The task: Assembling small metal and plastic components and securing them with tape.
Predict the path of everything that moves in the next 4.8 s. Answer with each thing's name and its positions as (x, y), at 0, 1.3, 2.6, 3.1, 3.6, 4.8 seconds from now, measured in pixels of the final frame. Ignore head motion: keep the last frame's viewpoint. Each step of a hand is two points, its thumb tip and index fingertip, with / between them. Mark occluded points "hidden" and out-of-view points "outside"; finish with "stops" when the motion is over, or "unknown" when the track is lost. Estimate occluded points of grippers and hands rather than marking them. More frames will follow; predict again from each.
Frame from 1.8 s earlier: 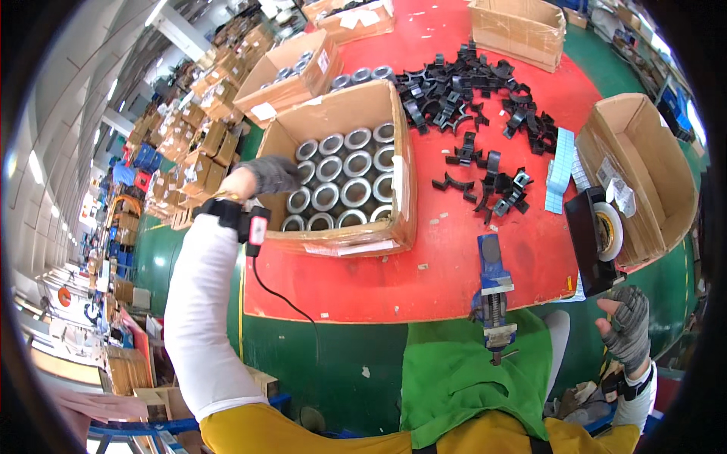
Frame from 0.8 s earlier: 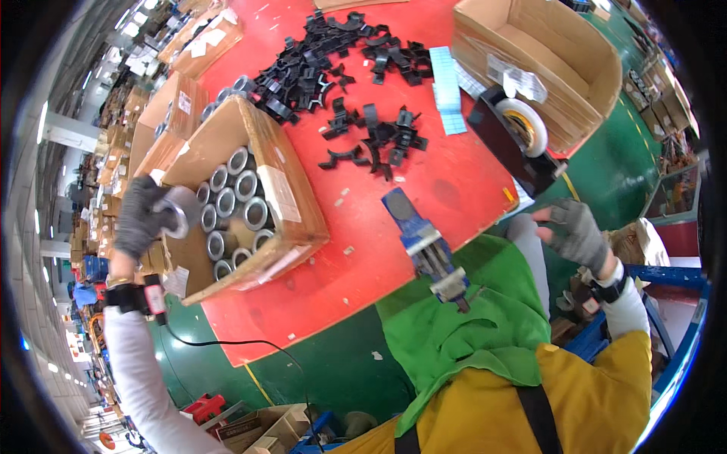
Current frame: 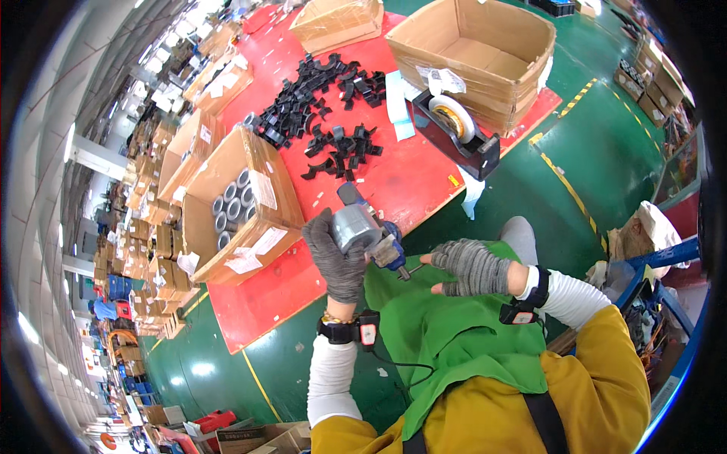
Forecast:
light blue label strip: (400, 104) (400, 104) (495, 200) (494, 207) (407, 115) (423, 100)
left hand: (363, 234)/(325, 213) (472, 312)/(474, 288) (516, 236)/(507, 231) (509, 241)/(503, 235) (511, 247)/(511, 242) (517, 264)/(515, 261)
right hand: (436, 290)/(427, 259) (485, 206)/(490, 195) (483, 163)/(499, 146) (468, 125)/(470, 87) (427, 124)/(413, 115) (403, 44)/(400, 34)

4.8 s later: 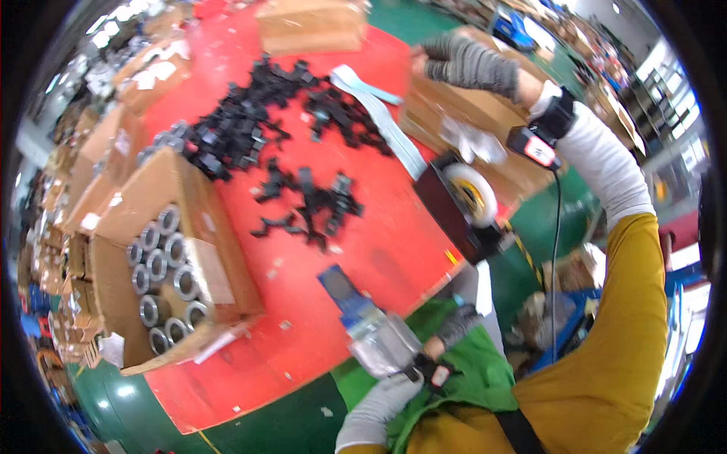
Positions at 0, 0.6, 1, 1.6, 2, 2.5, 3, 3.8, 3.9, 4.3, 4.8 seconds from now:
black plastic bracket: hidden hidden hidden hidden hidden hidden hidden (285, 320) (286, 325) (357, 391) (453, 332)
light blue label strip: (395, 136) (471, 284) (459, 281) (458, 279) (445, 272) (384, 118) stops
small white label: hidden hidden hidden (500, 315) (496, 320) (495, 315) (500, 320) (478, 301) (482, 302) (475, 322) (481, 346)
left hand: (481, 318)/(476, 314) (483, 332)/(482, 317) (476, 332)/(481, 317) (485, 332)/(489, 316) (468, 335)/(467, 315) (289, 342)/(290, 330) (290, 235)/(280, 230) (303, 329)/(291, 322) (304, 334)/(290, 325) (391, 416)/(358, 383) (478, 352)/(457, 329)
right hand: (422, 74)/(415, 58) (507, 321)/(509, 313) (497, 318)/(501, 309) (501, 320)/(507, 310) (497, 322)/(503, 314) (495, 316)/(502, 309) (502, 320)/(508, 314) (486, 306)/(487, 302) (490, 306)/(490, 302) (484, 327)/(485, 322) (486, 348)/(494, 341)

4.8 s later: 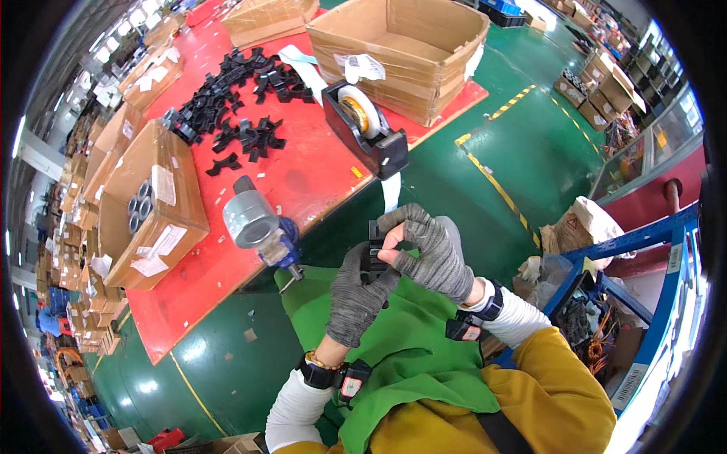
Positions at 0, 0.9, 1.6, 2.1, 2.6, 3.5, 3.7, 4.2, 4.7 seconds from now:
black plastic bracket: (376, 255) (385, 251) (391, 242) (283, 245) (241, 208) (232, 210) stops
strip of clear tape: hidden hidden hidden hidden hidden hidden (397, 131) (438, 211) (434, 205)
left hand: (395, 273)/(374, 247) (405, 274)/(368, 239) (410, 269)/(371, 234) (299, 271)/(269, 229) (225, 229)/(221, 212) (383, 165)/(416, 167) (365, 143)/(406, 148) (373, 134)/(406, 154) (383, 150)/(399, 158)
right hand: (387, 258)/(392, 248) (395, 250)/(400, 243) (385, 239)/(390, 210) (313, 207)/(316, 205) (251, 180)/(257, 183) (382, 131)/(382, 118) (414, 138)/(416, 138) (487, 263)/(491, 255) (477, 256)/(480, 252)

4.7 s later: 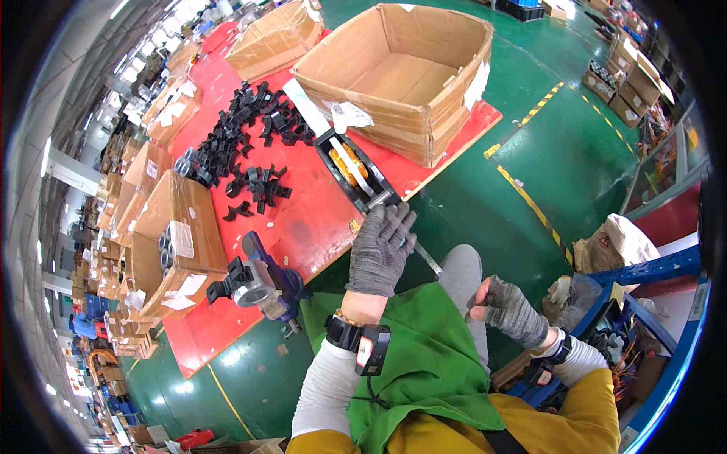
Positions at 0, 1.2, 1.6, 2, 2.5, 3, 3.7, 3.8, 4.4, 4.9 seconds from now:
strip of clear tape: (429, 261) (279, 327) (281, 329) (301, 319) (305, 321) (282, 306) (234, 285) (236, 281) (246, 258) (250, 243)
left hand: (374, 207)/(395, 209) (189, 264)/(253, 247) (178, 284)/(236, 244) (211, 292)/(235, 271) (316, 341)/(325, 335) (319, 329)/(328, 331) (249, 308)/(257, 297) (233, 281)/(246, 269) (226, 252)/(231, 249) (228, 234)/(237, 224)
right hand: (474, 311)/(479, 306) (331, 393)/(319, 372) (333, 385)/(325, 365) (336, 370)/(333, 352) (335, 368)/(335, 352) (273, 318)/(278, 313) (266, 315)/(245, 289) (268, 315)/(246, 291) (284, 229)/(293, 238) (254, 261)/(269, 252)

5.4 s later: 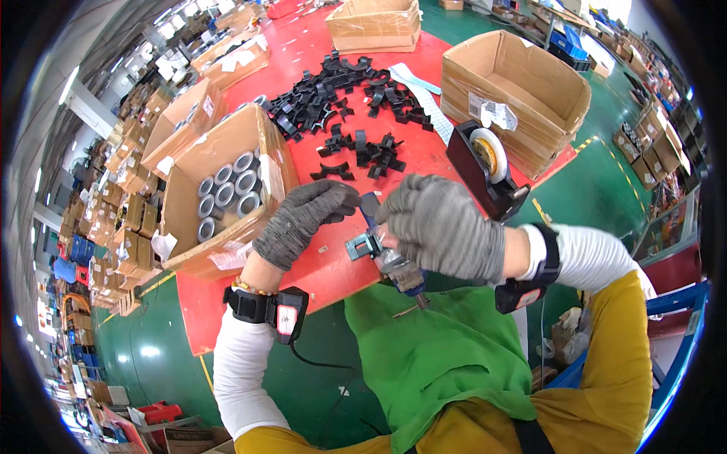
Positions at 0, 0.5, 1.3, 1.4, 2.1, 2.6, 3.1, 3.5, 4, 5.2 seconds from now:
silver metal ring: (390, 257) (401, 245) (411, 239) (442, 240) (550, 31) hidden hidden hidden hidden hidden
black plastic bracket: (366, 244) (396, 218) (393, 220) (410, 222) (534, 14) hidden hidden hidden hidden hidden
large open cardboard box: (515, 99) (515, 99) (515, 99) (515, 99) (515, 99) (515, 99) (515, 99) (516, 97) (530, 106) (519, 101)
left hand: (341, 190)/(355, 191) (401, 252)/(385, 211) (396, 249)/(397, 205) (415, 239)/(424, 195) (227, 267)/(201, 230) (232, 339)/(222, 326) (242, 318)/(236, 302) (237, 305)/(234, 285) (232, 306)/(226, 286) (232, 205)/(231, 204)
right hand: (395, 246)/(391, 231) (442, 279)/(437, 262) (450, 292)/(450, 240) (463, 291)/(464, 201) (545, 29)/(545, 45) (491, 122)/(493, 121) (510, 100)/(510, 110) (547, 161)/(559, 152) (549, 152)/(559, 145) (594, 196)/(594, 182)

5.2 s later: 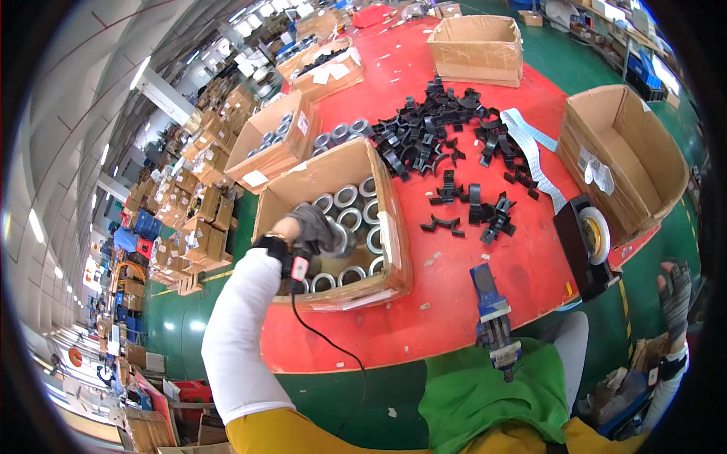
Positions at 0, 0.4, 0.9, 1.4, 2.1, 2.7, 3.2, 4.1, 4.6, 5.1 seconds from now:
silver metal ring: (337, 238) (399, 254) (520, 345) (492, 325) (501, 330) stops
light blue label strip: (534, 162) (534, 162) (534, 162) (534, 162) (534, 162) (565, 307) (577, 331) (573, 317) (581, 322) (528, 155)
left hand: (330, 239)/(328, 236) (374, 264)/(377, 235) (494, 353)/(489, 302) (481, 334)/(466, 298) (453, 355)/(439, 320) (533, 360)/(530, 338) (557, 366)/(557, 358) (562, 362)/(567, 355) (549, 414)/(562, 385) (421, 217)/(414, 206)
right hand: (665, 281)/(668, 268) (541, 319)/(550, 252) (524, 367)/(535, 308) (498, 378)/(507, 342) (492, 384)/(491, 366) (559, 332)/(567, 301) (576, 377)/(588, 351) (577, 362)/(586, 354) (587, 369)/(596, 365) (582, 360)/(590, 355)

